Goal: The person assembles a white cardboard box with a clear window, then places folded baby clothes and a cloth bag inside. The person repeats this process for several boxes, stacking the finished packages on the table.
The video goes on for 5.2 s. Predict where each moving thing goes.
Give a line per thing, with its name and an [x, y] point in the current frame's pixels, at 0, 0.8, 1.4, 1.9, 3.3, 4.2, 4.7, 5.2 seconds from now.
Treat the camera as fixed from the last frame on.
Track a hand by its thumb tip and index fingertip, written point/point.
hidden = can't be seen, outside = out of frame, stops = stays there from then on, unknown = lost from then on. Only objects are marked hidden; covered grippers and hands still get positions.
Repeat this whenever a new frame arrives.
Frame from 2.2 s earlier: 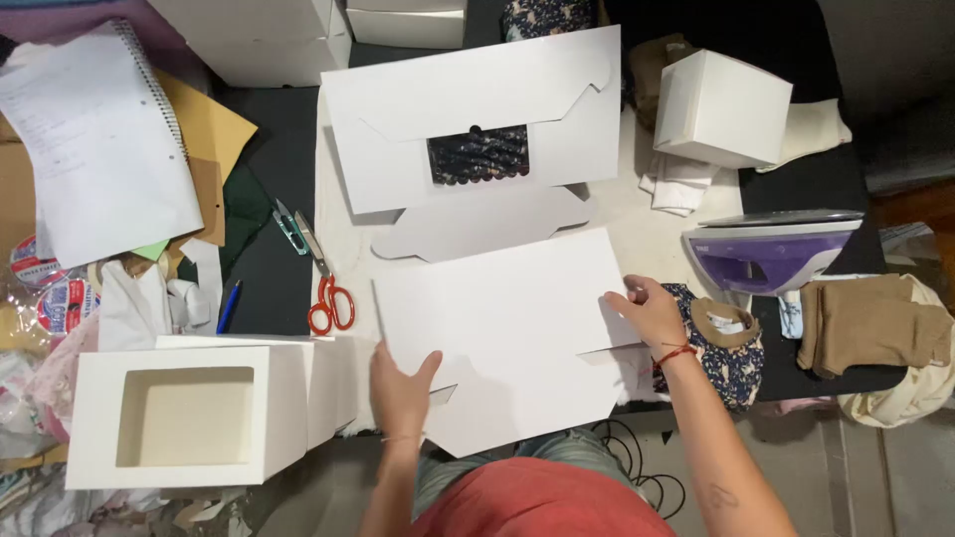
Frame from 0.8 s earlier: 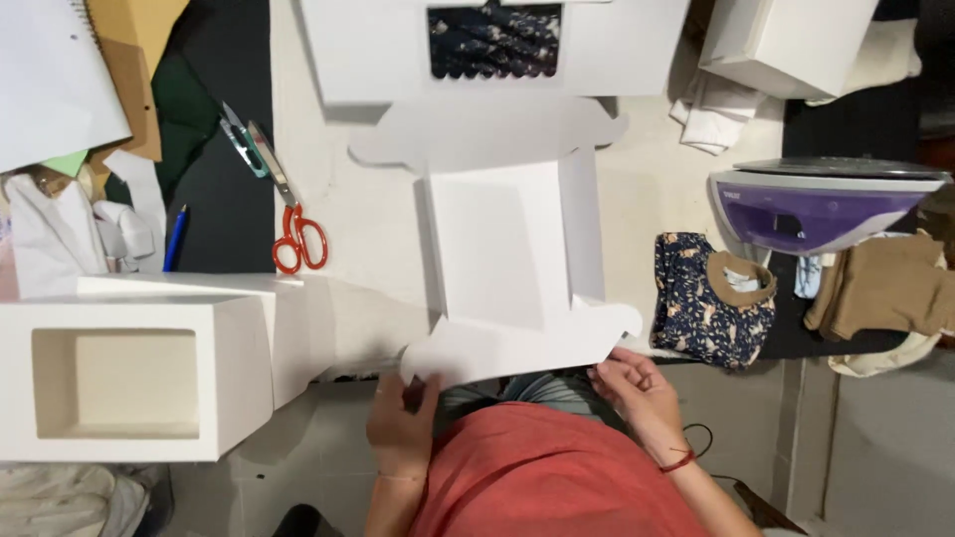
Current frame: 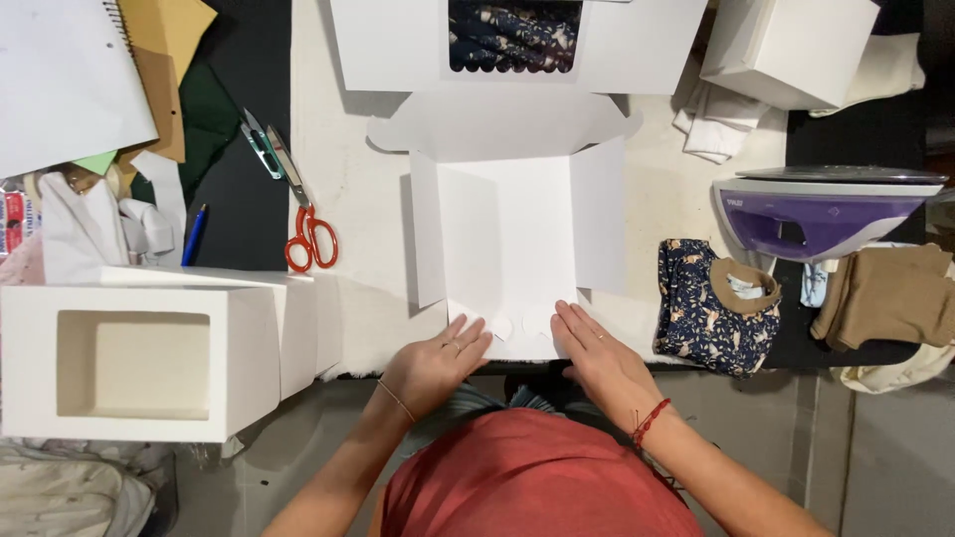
white cardboard box with clear window: [507, 157] [510, 131] [511, 186] [516, 216] [528, 379] [509, 336] [513, 317] [506, 321]
left hand: [488, 359]/[487, 336] [468, 287]/[449, 263] [469, 329]/[442, 326] [431, 237]/[408, 221] [483, 371]/[456, 357] [481, 328]/[460, 312] [422, 185]/[389, 166] [488, 215]/[448, 177]
right hand: [568, 371]/[551, 321] [572, 259]/[572, 251] [580, 301]/[606, 305] [605, 214]/[624, 203] [602, 357]/[612, 347] [514, 172]/[518, 151] [580, 165]/[634, 126] [497, 206]/[533, 163]

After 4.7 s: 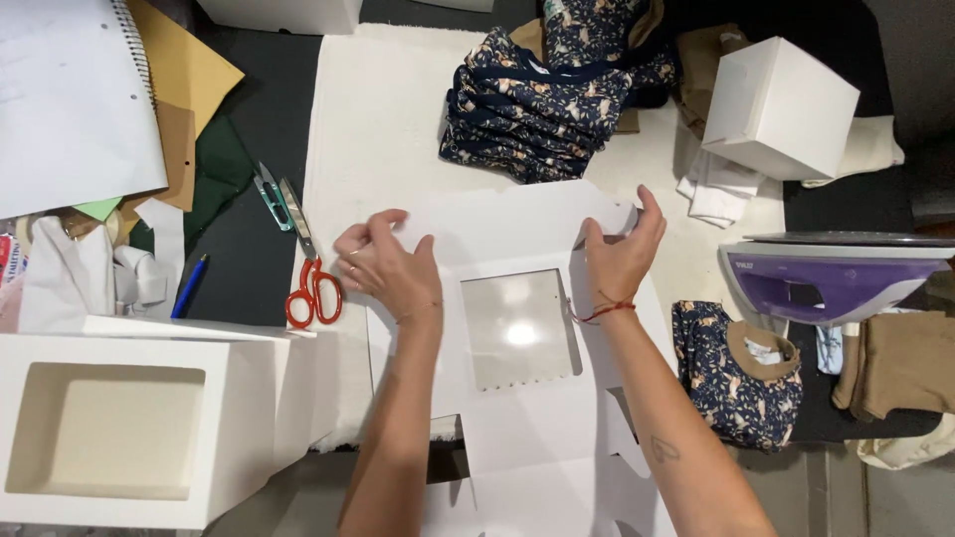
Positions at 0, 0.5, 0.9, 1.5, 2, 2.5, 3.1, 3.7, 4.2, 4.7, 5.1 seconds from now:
white cardboard box with clear window: [525, 380] [517, 385] [521, 396] [516, 407] [514, 417] [518, 407] [539, 435] [526, 291] [500, 271] [492, 266] [504, 267]
left hand: [432, 240]/[400, 220] [500, 271]/[459, 233] [496, 279]/[459, 235] [484, 329]/[446, 278] [463, 402]/[414, 343] [536, 331]/[474, 283] [507, 419]/[499, 408] [477, 199]/[403, 144] [616, 459]/[609, 411] [599, 387]/[589, 388] [606, 393]/[584, 365]
right hand: [590, 224]/[644, 187] [506, 264]/[541, 222] [628, 334]/[673, 298] [510, 392]/[529, 326] [529, 352]/[547, 302] [532, 303]/[552, 262] [622, 443]/[612, 380] [646, 437]/[666, 382] [637, 434]/[627, 412] [625, 478]/[626, 429] [642, 452]/[634, 422]

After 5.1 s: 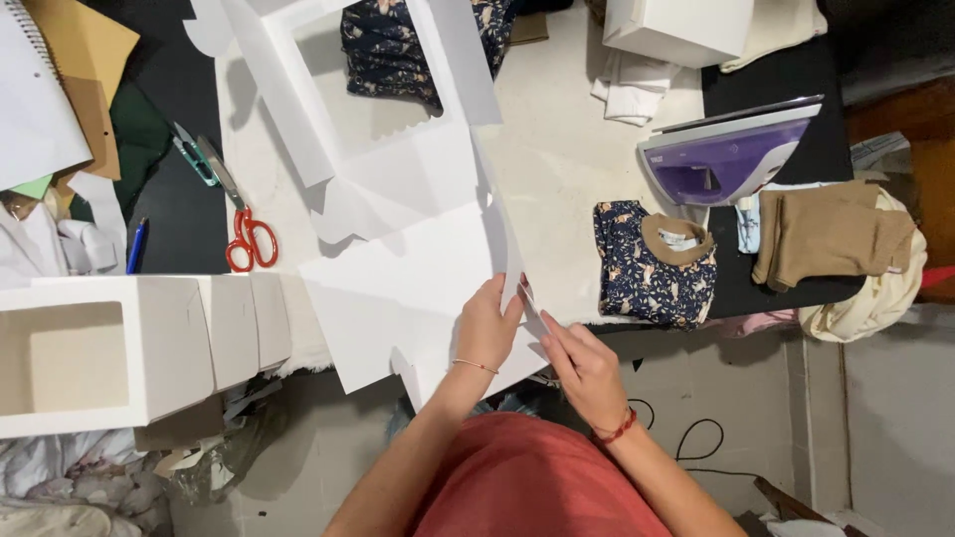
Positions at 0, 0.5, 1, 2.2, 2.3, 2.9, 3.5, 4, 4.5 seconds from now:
white cardboard box with clear window: [410, 194] [406, 194] [385, 213] [415, 170] [411, 164] [411, 163] [405, 161] [377, 180] [423, 182]
left hand: [519, 297]/[504, 276] [513, 319]/[519, 274] [417, 367]/[447, 298] [474, 303]/[469, 305] [473, 302]/[466, 302] [447, 285]/[444, 280] [395, 303]/[403, 303] [499, 211]/[457, 184] [472, 250]/[480, 254]
right hand: [548, 341]/[539, 317] [532, 293]/[547, 318] [533, 307]/[544, 273] [451, 343]/[441, 333] [449, 342]/[444, 336] [479, 345]/[453, 321] [437, 372]/[447, 351] [474, 138]/[465, 136] [478, 218]/[479, 169]

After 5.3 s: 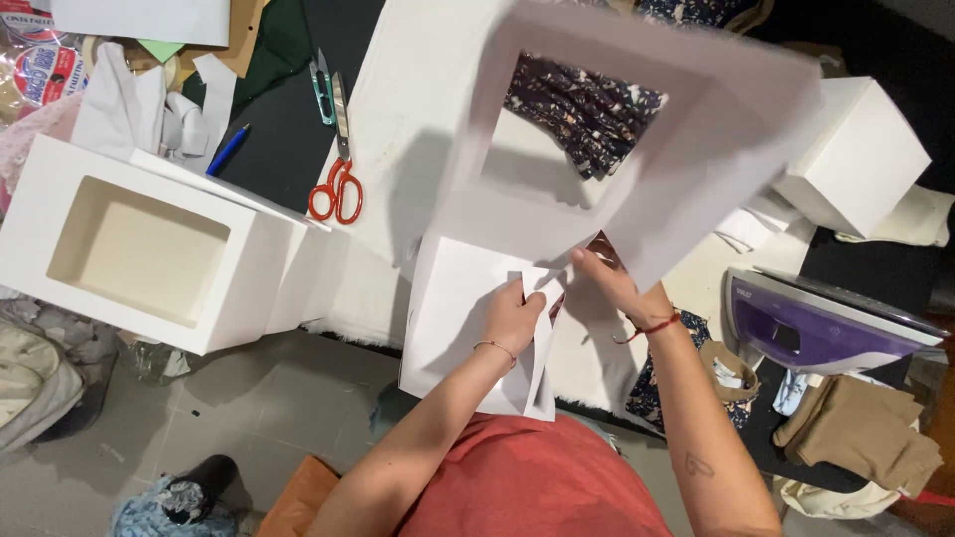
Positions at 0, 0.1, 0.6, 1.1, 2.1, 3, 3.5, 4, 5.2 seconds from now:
white cardboard box with clear window: [530, 224] [529, 222] [524, 228] [521, 260] [535, 261] [530, 276] [489, 334] [524, 328] [516, 265]
left hand: [536, 296]/[538, 301] [538, 298]/[537, 302] [544, 291]/[536, 304] [546, 302]/[544, 291] [405, 314]/[407, 290] [403, 303]/[411, 303] [384, 326]/[352, 321] [443, 269]/[441, 288] [674, 419]/[638, 306]
right hand: [574, 242]/[583, 225] [573, 230]/[582, 225] [556, 262]/[575, 245] [548, 305]/[578, 266] [442, 258]/[429, 239] [416, 280]/[418, 277] [405, 423]/[380, 401] [487, 235]/[459, 220] [705, 321]/[715, 256]

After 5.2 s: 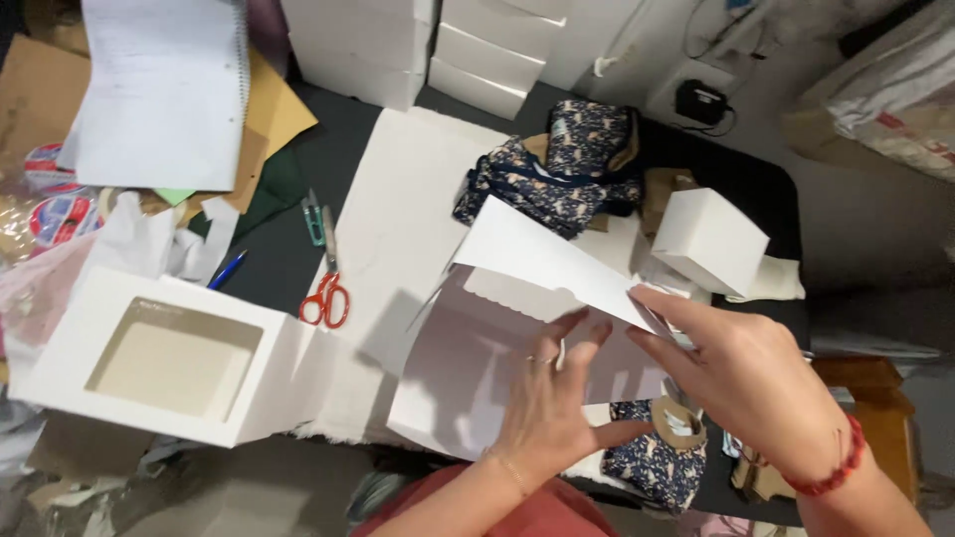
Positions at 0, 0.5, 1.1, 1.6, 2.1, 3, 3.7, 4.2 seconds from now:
white cardboard box with clear window: [507, 321] [510, 307] [509, 305] [504, 309] [532, 299] [477, 282] [463, 284] [460, 297]
folded navy printed cloth with tan trim: [591, 142] [591, 142] [591, 142] [591, 142] [591, 142] [591, 142] [673, 122] [649, 434]
left hand: [641, 415]/[599, 336] [586, 344]/[579, 344] [591, 326]/[592, 342] [574, 315]/[563, 338] [557, 339]/[559, 335] [443, 308]/[336, 242] [441, 319]/[328, 248] [419, 333]/[341, 260]
right hand: [644, 341]/[640, 297] [642, 290]/[635, 258] [632, 282]/[625, 252] [604, 305]/[603, 276] [591, 306]/[662, 233] [640, 195]/[621, 205] [679, 128]/[701, 135] [748, 477]/[737, 434]

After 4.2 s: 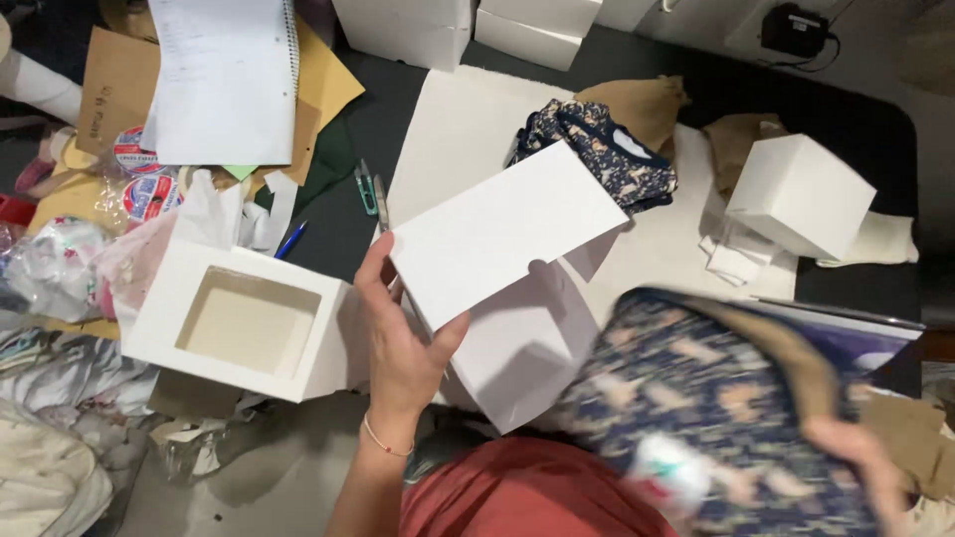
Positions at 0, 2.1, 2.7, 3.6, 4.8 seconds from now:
white cardboard box with clear window: [507, 276] [510, 279] [517, 279] [516, 277] [533, 282]
folded navy printed cloth with tan trim: [716, 418] [523, 356] [529, 355] [527, 367] [542, 354]
right hand: [835, 471]/[825, 424] [569, 416]/[545, 376] [543, 408]/[508, 388] [585, 388]/[569, 365] [588, 397]/[578, 381]

